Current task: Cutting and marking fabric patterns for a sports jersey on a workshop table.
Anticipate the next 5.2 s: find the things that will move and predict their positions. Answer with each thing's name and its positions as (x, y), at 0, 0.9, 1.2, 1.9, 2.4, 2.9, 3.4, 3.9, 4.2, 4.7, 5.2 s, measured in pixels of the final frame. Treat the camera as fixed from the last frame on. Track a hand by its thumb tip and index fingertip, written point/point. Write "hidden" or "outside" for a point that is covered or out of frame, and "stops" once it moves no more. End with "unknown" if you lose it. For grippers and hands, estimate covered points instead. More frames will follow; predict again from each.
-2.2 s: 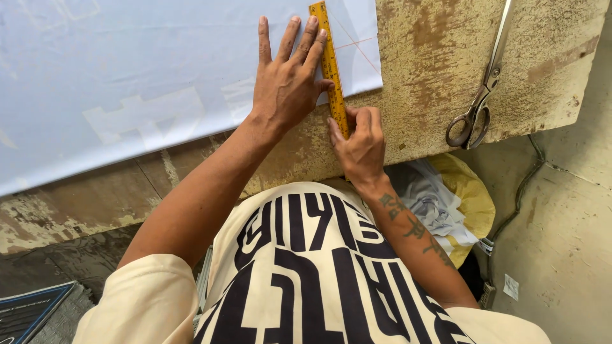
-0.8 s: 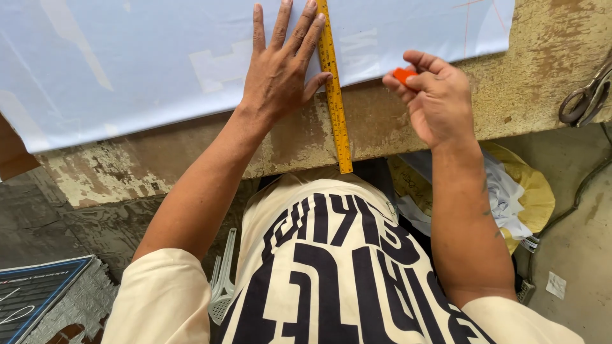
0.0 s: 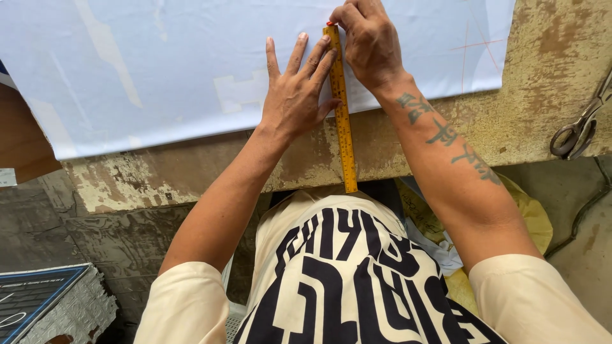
yellow ruler: (340, 108) (415, 48) (423, 16) (424, 14) (430, 16) (428, 10) (429, 13) (429, 14) (432, 11) (421, 35) (440, 3)
orange tailor's chalk: (330, 23) (482, 19) (538, 18) (540, 28) (541, 36) outside (344, 5) (330, 18) hidden hidden hidden
left hand: (339, 103)/(334, 48) (369, 81)/(347, 41) (371, 74)/(351, 36) (376, 79)/(357, 40) (385, 76)/(360, 39) (396, 80)/(377, 31) (399, 86)/(367, 44) (401, 83)/(364, 49) (405, 86)/(378, 33) (413, 101)/(398, 61) (373, 119)/(364, 75)
right hand: (342, 19)/(338, 20) (468, 67)/(478, 54) (496, 13)/outside (498, 17)/(514, 0) (498, 20)/(513, 5) outside (351, 8)/outside (338, 16)/(342, 17) unknown

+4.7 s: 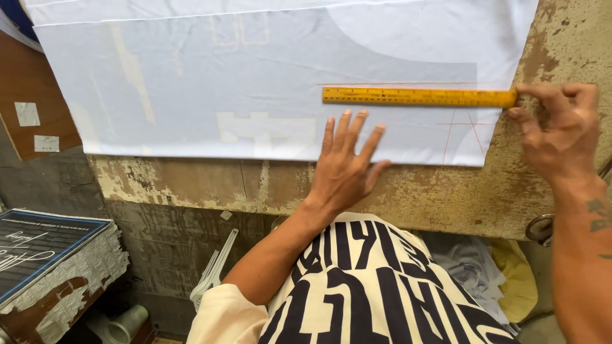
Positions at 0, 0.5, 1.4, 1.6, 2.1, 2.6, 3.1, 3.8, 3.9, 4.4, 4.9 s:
yellow ruler: (419, 97) (444, 69) (305, 66) (304, 63) (301, 64) (297, 61) outside outside hidden hidden hidden
orange tailor's chalk: hidden hidden (362, 180) (365, 148) (328, 18) (311, 93) (443, 215) outside (593, 68) (376, 73) (383, 72)
left hand: (391, 163)/(382, 126) (354, 169)/(350, 131) (312, 82)/(317, 38) (312, 91)/(313, 38) (311, 91)/(309, 39) (310, 90)/(307, 35) outside (517, 119)/(520, 93) (473, 143)/(467, 124) (430, 106)/(428, 85) (427, 104)/(426, 84)
right hand: (515, 107)/(526, 85) (507, 125)/(524, 119) (367, 152)/(364, 161) (368, 146)/(366, 136) (332, 13)/(334, 16) (323, 86)/(324, 102) (445, 215)/(450, 217) outside (591, 71)/(591, 55) (387, 73)/(385, 70) (394, 74)/(394, 67)

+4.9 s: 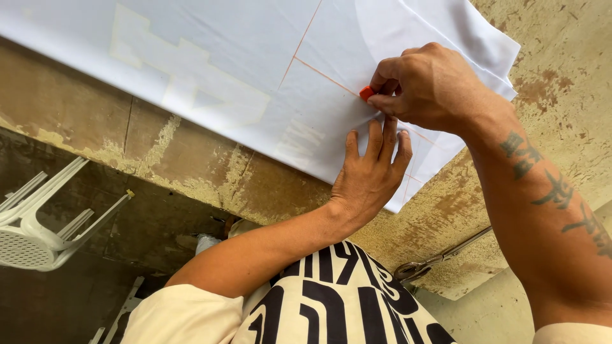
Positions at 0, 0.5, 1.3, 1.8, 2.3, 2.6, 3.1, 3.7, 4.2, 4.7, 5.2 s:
orange tailor's chalk: (367, 94) (344, 39) (472, 185) (477, 176) stops
large metal scissors: (440, 258) (440, 258) (440, 258) (445, 248) (319, 299) (314, 262) (321, 248) (320, 247) (315, 245) (309, 234) (313, 209)
left hand: (390, 150)/(400, 132) (391, 146)/(400, 131) (357, 204)/(372, 190) (347, 211)/(365, 198) (355, 185)/(376, 170) (353, 188)/(382, 176) (358, 189)/(384, 174) (361, 192)/(386, 176) (359, 191)/(385, 173) (364, 184)/(383, 168) (359, 180)/(384, 152)
right hand: (375, 102)/(376, 93) (346, 40)/(357, 35) (482, 182)/(484, 178) (407, 268)/(435, 267) (308, 327)/(330, 304) (293, 293)/(319, 272) (294, 279)/(329, 254) (292, 278)/(315, 259) (287, 263)/(326, 251) (287, 250)/(324, 239) (288, 227)/(322, 226)

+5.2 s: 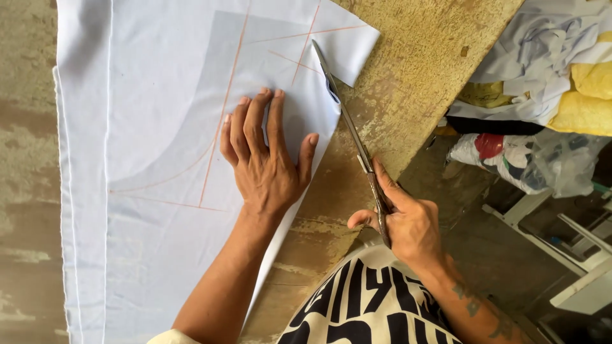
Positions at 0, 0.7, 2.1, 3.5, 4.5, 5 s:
large metal scissors: (364, 161) (349, 160) (405, 13) outside outside (252, 4)
left hand: (313, 135)/(278, 96) (299, 132)/(273, 95) (333, 93)/(300, 100) (324, 107)/(297, 100) (325, 106)/(296, 100) (321, 112)/(293, 105)
right hand: (375, 203)/(382, 161) (348, 208)/(362, 154) (493, 42)/outside outside outside outside

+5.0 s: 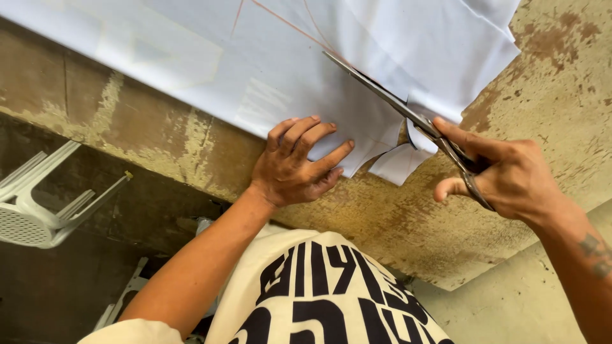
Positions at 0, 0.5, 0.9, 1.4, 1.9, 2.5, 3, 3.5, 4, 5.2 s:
large metal scissors: (435, 136) (392, 133) (361, 127) (328, 120) (297, 100) (257, 60) (252, 24) (374, 194) (456, 330) (466, 136)
pale blue fabric offcut: hidden (413, 39) (413, 39) (413, 39) (413, 39) (413, 39) (413, 39) (414, 44) (400, 310) hidden
left hand: (342, 167)/(350, 145) (334, 176)/(347, 145) (287, 142)/(296, 121) (267, 132)/(277, 110) (225, 85)/(234, 50) (207, 80)/(222, 41) (203, 65)/(218, 44) (387, 79)/(455, 20) (379, 264)/(404, 273) outside
right hand: (446, 200)/(441, 125) (389, 193)/(401, 130) (341, 202)/(372, 131) (294, 192)/(337, 131) (243, 161)/(303, 111) (182, 102)/(263, 69) (186, 56)/(263, 38) (302, 226)/(373, 216) (443, 309)/(454, 314) (488, 195)/(470, 133)

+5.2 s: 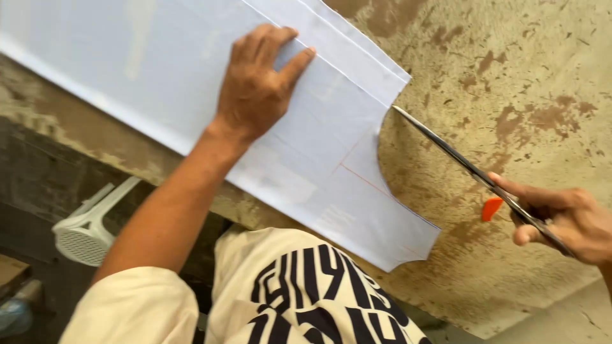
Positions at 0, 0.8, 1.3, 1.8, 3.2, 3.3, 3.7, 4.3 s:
large metal scissors: (488, 183) (473, 169) (446, 148) (417, 125) (307, 45) (289, 30) (286, 25) (271, 18)
pale blue jersey fabric: (210, 96) (228, 104) (217, 100) (208, 93) (160, 57) (165, 55) (123, 34) (111, 16)
left hand: (297, 61)/(309, 52) (303, 97)/(303, 69) (299, 98)/(300, 68) (295, 93)/(297, 66) (270, 85)/(278, 59) (277, 91)/(278, 59) outside outside
right hand: (512, 238)/(492, 180) (487, 208)/(469, 159) (459, 205)/(450, 141) (426, 180)/(423, 113) (308, 100)/(314, 30) (292, 91)/(300, 21) (286, 82)/(292, 13) (271, 68)/(277, 9)

